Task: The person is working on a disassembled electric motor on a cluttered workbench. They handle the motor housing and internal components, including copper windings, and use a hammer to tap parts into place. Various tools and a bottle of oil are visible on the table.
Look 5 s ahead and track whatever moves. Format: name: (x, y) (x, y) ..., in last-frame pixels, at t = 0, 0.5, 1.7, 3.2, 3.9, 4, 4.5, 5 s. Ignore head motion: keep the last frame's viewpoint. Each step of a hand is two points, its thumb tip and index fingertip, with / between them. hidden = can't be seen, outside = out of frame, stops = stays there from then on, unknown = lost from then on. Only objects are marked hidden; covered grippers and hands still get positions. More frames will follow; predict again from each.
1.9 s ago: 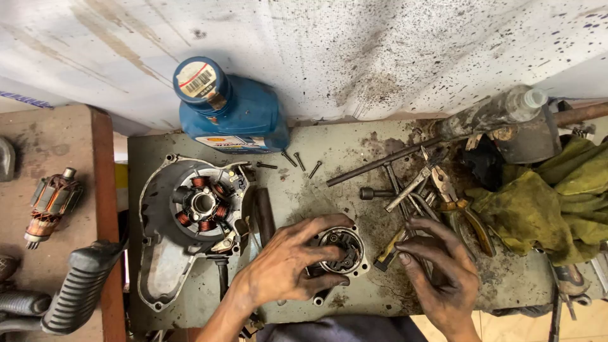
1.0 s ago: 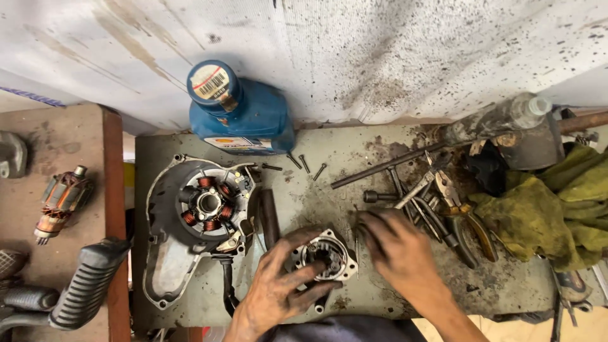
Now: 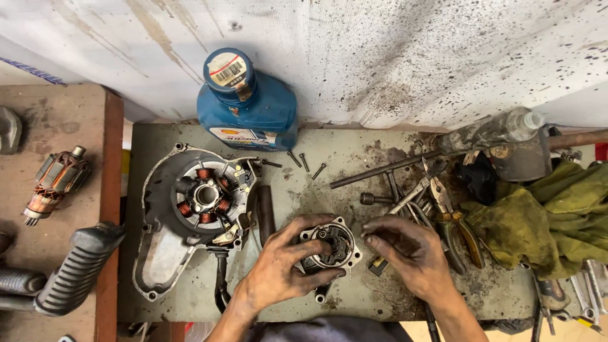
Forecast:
right hand: (372, 245)/(368, 228) (368, 266)/(369, 252) (339, 261)/(338, 247) (376, 285)/(375, 271) (357, 267)/(357, 260) (339, 257)/(342, 249) (338, 264)/(337, 251) (335, 276)/(334, 250)

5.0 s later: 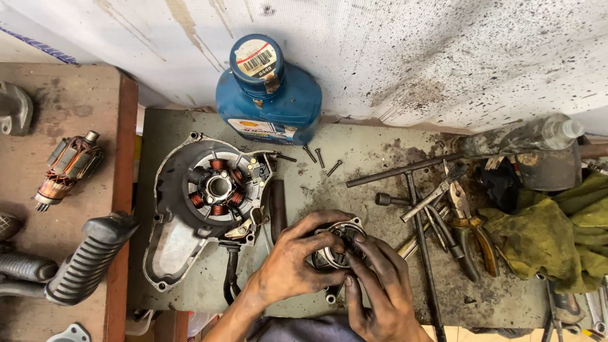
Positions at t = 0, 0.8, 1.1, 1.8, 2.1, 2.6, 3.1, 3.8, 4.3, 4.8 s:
left hand: (342, 278)/(339, 249) (345, 279)/(336, 248) (344, 281)/(335, 247) (345, 280)/(348, 231) (345, 282)/(348, 238) (348, 279)/(347, 221) (346, 280)/(336, 237) (348, 280)/(345, 221) (349, 282)/(344, 224) (353, 282)/(337, 230)

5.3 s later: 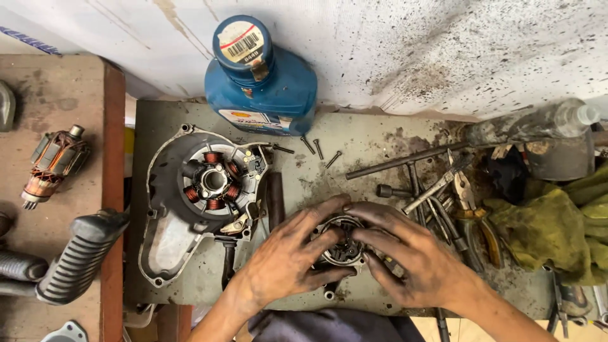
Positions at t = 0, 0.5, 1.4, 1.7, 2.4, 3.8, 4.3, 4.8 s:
left hand: (346, 276)/(338, 237) (337, 270)/(339, 242) (350, 272)/(341, 242) (346, 267)/(339, 239) (332, 265)/(340, 235) (318, 282)/(357, 235) (315, 282)/(345, 236) (324, 258)/(323, 255)
right hand: (370, 262)/(355, 236) (374, 280)/(358, 243) (375, 239)/(376, 228) (358, 247)/(357, 230) (370, 264)/(373, 256) (383, 281)/(388, 272) (380, 288)/(384, 276) (386, 281)/(392, 269)

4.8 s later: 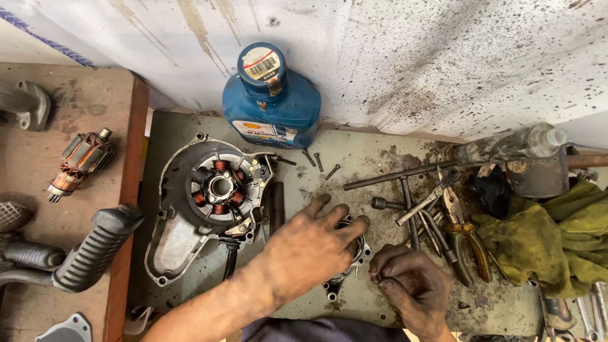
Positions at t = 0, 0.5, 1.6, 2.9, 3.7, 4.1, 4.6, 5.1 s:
left hand: (325, 260)/(324, 258) (322, 265)/(323, 263) (332, 256)/(337, 243) (344, 254)/(348, 253) (340, 255)/(340, 254) (341, 251)/(341, 251) (328, 245)/(338, 249) (331, 262)/(335, 255)
right hand: (383, 283)/(389, 273) (382, 283)/(378, 275) (387, 278)/(382, 269) (392, 276)/(389, 268) (385, 274)/(383, 263) (388, 272)/(385, 264) (384, 270)/(383, 265) (376, 267)/(377, 255)

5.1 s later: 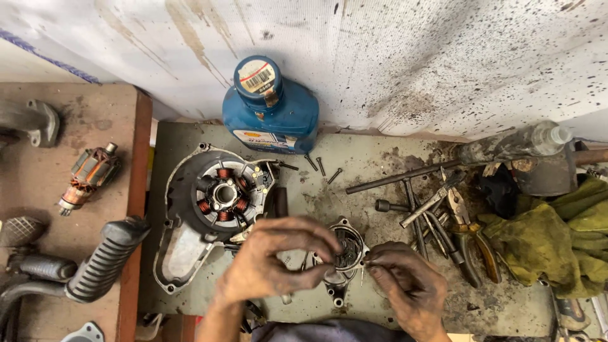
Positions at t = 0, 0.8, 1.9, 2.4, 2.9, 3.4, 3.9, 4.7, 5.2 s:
small coil spring: (366, 263) (347, 276) (342, 261) (340, 268) hidden hidden hidden (339, 268) hidden
left hand: (326, 268)/(330, 261) (330, 283)/(328, 272) (332, 265)/(324, 254) (336, 263)/(327, 255) (306, 254)/(304, 243) (321, 249)/(320, 244) (324, 248)/(322, 241) (333, 272)/(321, 255) (317, 266)/(324, 250)
right hand: (374, 271)/(375, 258) (358, 283)/(361, 273) (360, 293)/(357, 252) (355, 298)/(348, 269) (378, 301)/(343, 247) (381, 321)/(347, 251) (394, 303)/(348, 252) (365, 287)/(366, 256) (394, 272)/(398, 247)

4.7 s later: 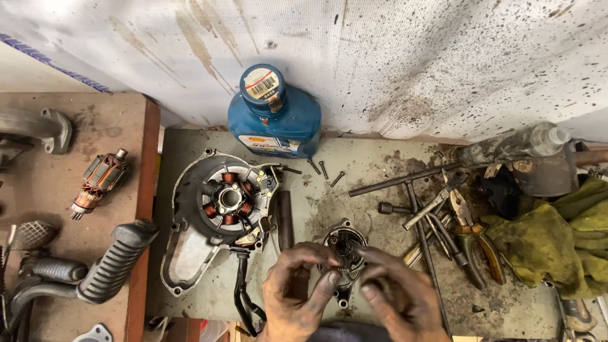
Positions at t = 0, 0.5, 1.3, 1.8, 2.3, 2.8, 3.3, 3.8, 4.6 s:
left hand: (336, 275)/(324, 258) (320, 269)/(326, 254) (326, 262)/(336, 242) (316, 277)/(348, 234) (316, 283)/(351, 232) (320, 280)/(353, 232) (341, 282)/(349, 247) (350, 287)/(337, 248) (342, 286)/(337, 257)
right hand: (367, 290)/(368, 259) (396, 274)/(399, 250) (397, 276)/(411, 247) (398, 279)/(409, 252) (392, 278)/(402, 250) (388, 277)/(397, 252) (388, 273)/(386, 260) (382, 273)/(384, 262) (367, 267)/(367, 258)

